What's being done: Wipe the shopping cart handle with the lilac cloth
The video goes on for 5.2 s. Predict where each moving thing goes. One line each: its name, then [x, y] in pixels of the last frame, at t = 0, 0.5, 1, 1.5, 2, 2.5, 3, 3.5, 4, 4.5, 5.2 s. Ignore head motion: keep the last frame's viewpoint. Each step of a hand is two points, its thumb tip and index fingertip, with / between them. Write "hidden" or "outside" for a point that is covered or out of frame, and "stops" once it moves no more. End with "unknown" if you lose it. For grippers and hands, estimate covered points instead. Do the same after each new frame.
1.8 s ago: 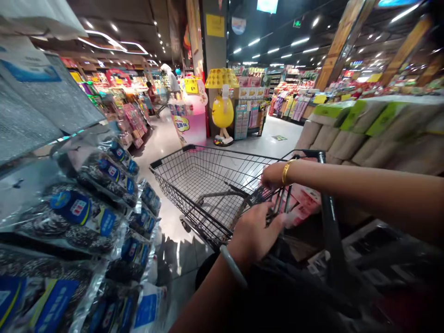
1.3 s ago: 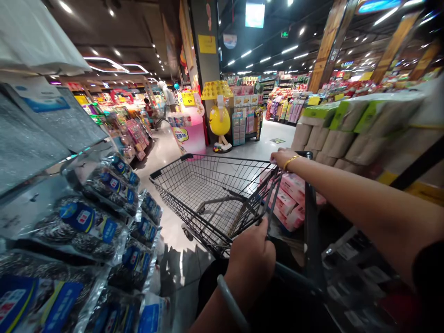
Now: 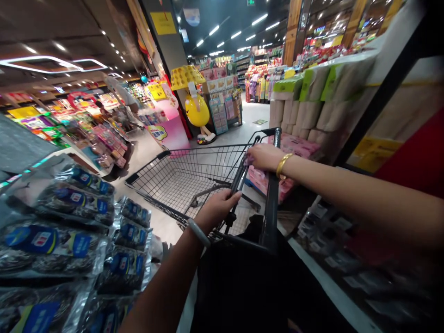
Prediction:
wire shopping cart: [203, 187] [198, 183] [194, 189] [188, 190] [190, 191] [190, 191] [192, 187] [194, 189] [197, 189] [199, 187] [201, 194]
lilac cloth: [249, 158] [242, 164] [236, 193] [214, 220] [232, 199] [225, 226] [224, 242] [266, 233] [252, 252] [254, 257] [236, 214]
left hand: [239, 192]/[238, 202] [221, 185]/[221, 197] [220, 195]/[224, 198] [223, 202]/[225, 200] [221, 201]/[225, 199] [228, 207]/[229, 198] [225, 206]/[228, 200] [236, 220]/[241, 236] [227, 215]/[232, 233] [214, 222]/[222, 234] [200, 262]/[196, 244]
right hand: [251, 162]/[251, 161] [245, 165]/[242, 165] [240, 202]/[228, 202] [229, 222]/[217, 229] [235, 193]/[224, 195] [242, 236]/[228, 247] [237, 273]/[233, 282] [282, 258]/[268, 257] [246, 273]/[244, 270] [266, 280]/[259, 283] [235, 236]/[220, 240]

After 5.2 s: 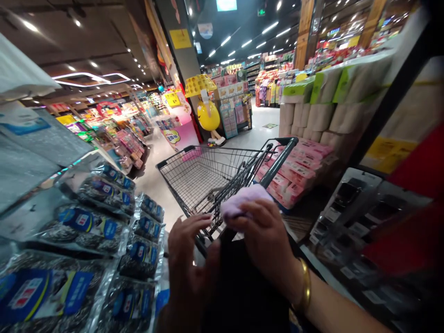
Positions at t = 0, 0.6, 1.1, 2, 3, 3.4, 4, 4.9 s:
wire shopping cart: [214, 183] [203, 188] [200, 190] [196, 190] [192, 191] [193, 189] [195, 190] [204, 187]
lilac cloth: [245, 203] [229, 207] [225, 204] [238, 193] [225, 201] [232, 196] [257, 183] [273, 182]
left hand: [212, 240]/[210, 225] [188, 247]/[197, 228] [164, 254]/[179, 243] [193, 239]/[182, 233] [205, 209]/[207, 200] [204, 213]/[205, 211] [205, 211]/[206, 213] [206, 210]/[210, 201]
right hand: [243, 221]/[230, 223] [227, 228]/[216, 223] [219, 221]/[210, 215] [233, 210]/[225, 202] [224, 214]/[214, 207] [233, 205]/[225, 195] [261, 182]/[255, 175] [270, 196]/[268, 189]

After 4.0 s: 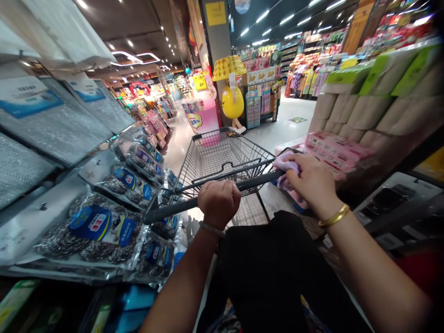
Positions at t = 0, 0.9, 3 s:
wire shopping cart: [225, 166] [235, 165] [224, 164]
lilac cloth: [287, 169] [306, 171] [232, 187]
left hand: [233, 187]/[233, 189] [235, 186]/[239, 179] [216, 198]/[214, 183]
right hand: [292, 169]/[286, 162] [299, 184]/[298, 177] [232, 185]/[238, 183]

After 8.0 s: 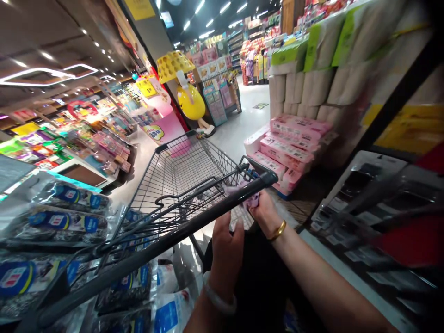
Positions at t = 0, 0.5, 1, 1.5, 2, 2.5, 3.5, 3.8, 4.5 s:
wire shopping cart: [187, 190] [185, 190] [168, 199] [155, 213] [149, 208] [155, 206] [172, 207] [154, 220] [163, 212]
lilac cloth: [246, 195] [289, 174] [263, 185] [234, 184] [223, 212] [216, 247] [174, 290] [173, 276] [127, 301]
left hand: [239, 218]/[236, 200] [245, 210]/[247, 187] [236, 209]/[234, 206] [225, 223]/[226, 211] [210, 233]/[210, 228] [184, 233]/[187, 241] [151, 246]/[152, 271] [143, 291]/[162, 293] [97, 304]/[133, 283]
right hand: [250, 184]/[251, 184] [281, 195]/[276, 189] [254, 204]/[242, 206] [235, 179]/[225, 184] [237, 207]/[225, 213] [233, 247]/[225, 255] [191, 312]/outside [179, 314]/[161, 332] [134, 321]/outside

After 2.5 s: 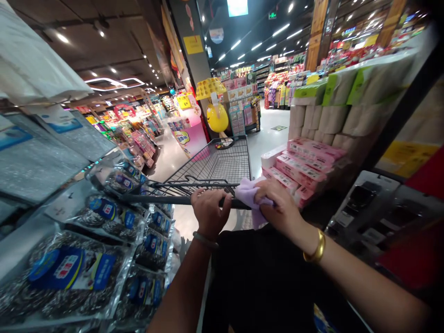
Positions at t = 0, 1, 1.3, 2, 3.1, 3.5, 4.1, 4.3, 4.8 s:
wire shopping cart: [212, 174] [220, 178] [216, 178] [217, 177] [209, 178] [216, 176] [219, 176] [218, 175] [221, 177]
lilac cloth: [252, 197] [228, 213] [225, 209] [195, 220] [201, 216] [213, 218] [206, 219] stops
left hand: [228, 193]/[226, 201] [203, 200]/[201, 216] [206, 214]/[213, 223] [178, 218]/[190, 219] [181, 206]/[178, 198] [192, 210]/[195, 199] [196, 209]/[195, 201] stops
right hand: [262, 199]/[257, 201] [235, 228]/[228, 232] [224, 232]/[218, 233] [198, 232]/[188, 238] [205, 223]/[200, 228] [214, 223]/[213, 225] [209, 224]/[206, 227] [208, 225]/[205, 225] [212, 225]/[210, 226]

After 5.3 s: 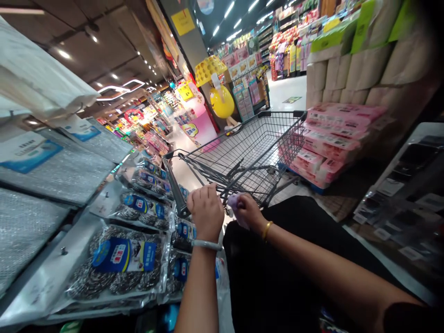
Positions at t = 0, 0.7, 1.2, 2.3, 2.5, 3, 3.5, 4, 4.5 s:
wire shopping cart: [237, 159] [237, 156] [239, 156] [243, 153] [243, 154] [244, 154] [245, 153] [246, 152] [250, 147]
lilac cloth: [235, 204] [231, 196] [234, 194] [244, 193] [253, 197] [250, 193] [255, 196] [258, 195] [256, 179]
left hand: [218, 196]/[216, 184] [233, 207]/[222, 194] [238, 207]/[226, 193] [245, 200]/[241, 190] [245, 199]/[240, 186] [249, 198]/[242, 186] [252, 197]/[244, 184] [252, 192]/[245, 181] [247, 173]/[235, 157]
right hand: [238, 206]/[236, 206] [238, 202]/[235, 200] [240, 201]/[238, 198] [247, 199]/[246, 196] [254, 200]/[253, 197] [253, 197]/[252, 195] [255, 196]/[256, 194] [259, 189]/[260, 189] [254, 182]/[256, 179]

